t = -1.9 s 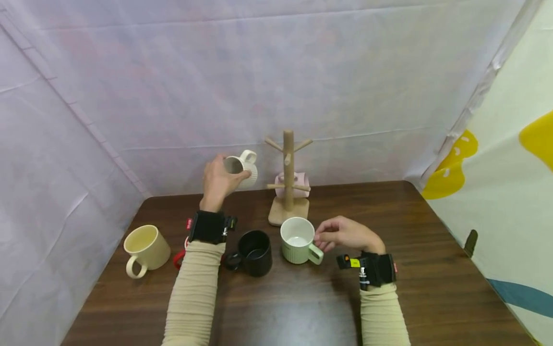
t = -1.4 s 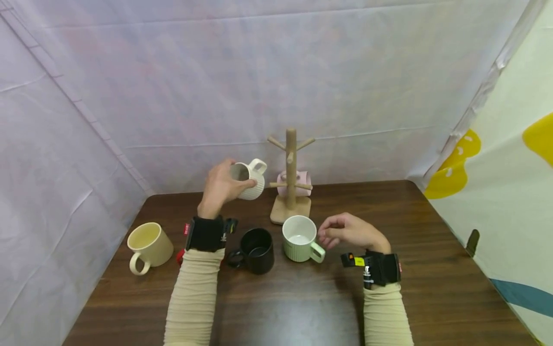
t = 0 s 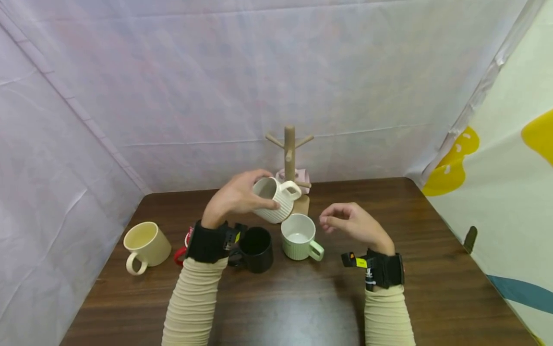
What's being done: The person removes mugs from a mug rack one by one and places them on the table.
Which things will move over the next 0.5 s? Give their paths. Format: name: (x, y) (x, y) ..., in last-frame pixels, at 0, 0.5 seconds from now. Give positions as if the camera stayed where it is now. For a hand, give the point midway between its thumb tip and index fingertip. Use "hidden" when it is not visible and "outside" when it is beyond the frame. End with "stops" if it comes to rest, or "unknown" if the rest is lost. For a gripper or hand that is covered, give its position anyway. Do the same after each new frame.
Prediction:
white ribbed mug: (274, 200) (283, 207)
left hand: (275, 191) (287, 201)

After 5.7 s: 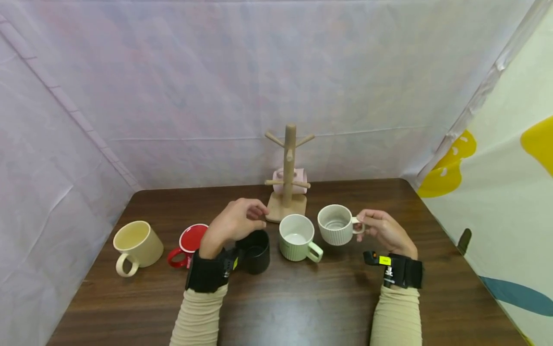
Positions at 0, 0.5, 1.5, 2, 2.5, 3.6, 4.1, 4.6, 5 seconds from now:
white ribbed mug: (335, 224) (334, 228) (334, 230) (334, 232) (335, 233) stops
left hand: (265, 219) (264, 222) (264, 225) (263, 226) (262, 226) (263, 228) (264, 228) stops
right hand: (355, 221) (353, 225) (353, 228) (352, 230) (353, 233) (356, 235) (356, 234) (357, 232) (360, 229)

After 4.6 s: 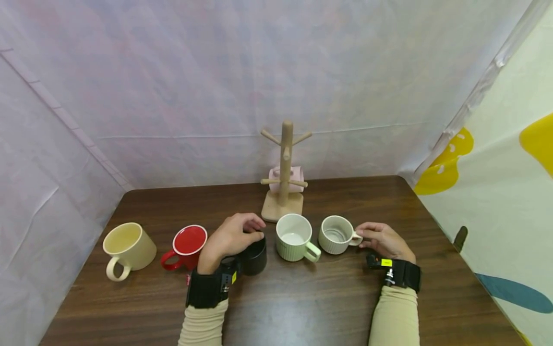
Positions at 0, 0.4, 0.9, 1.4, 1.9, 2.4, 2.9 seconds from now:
right hand: (354, 232) (358, 228) (359, 221) (349, 205) (335, 195) (321, 183) (307, 178)

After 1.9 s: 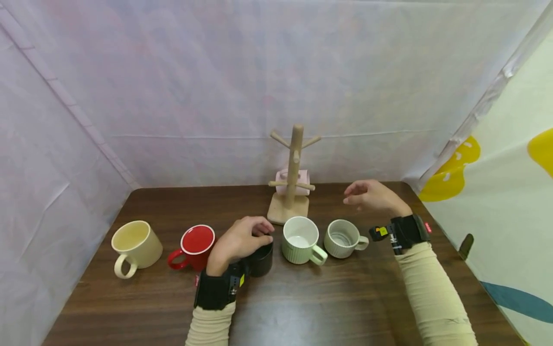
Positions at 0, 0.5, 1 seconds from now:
right hand: (342, 199) (327, 187) (313, 181)

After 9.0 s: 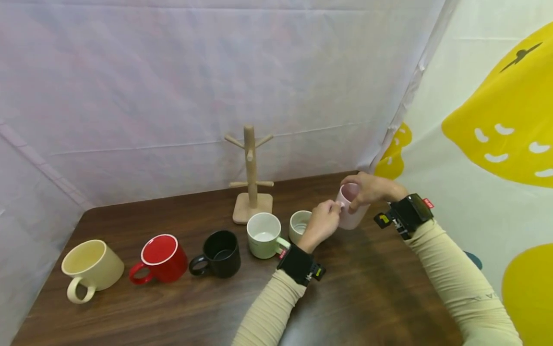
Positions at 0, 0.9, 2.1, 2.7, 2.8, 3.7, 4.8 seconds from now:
pink mug: (352, 206) (359, 210) (354, 216) (353, 218) (353, 218) (351, 221) (350, 223)
left hand: (338, 206) (345, 213) (347, 223) (346, 226) (345, 226) (342, 230) (337, 225)
right hand: (342, 199) (348, 199) (349, 202) (351, 203) (351, 204) (346, 206) (335, 210)

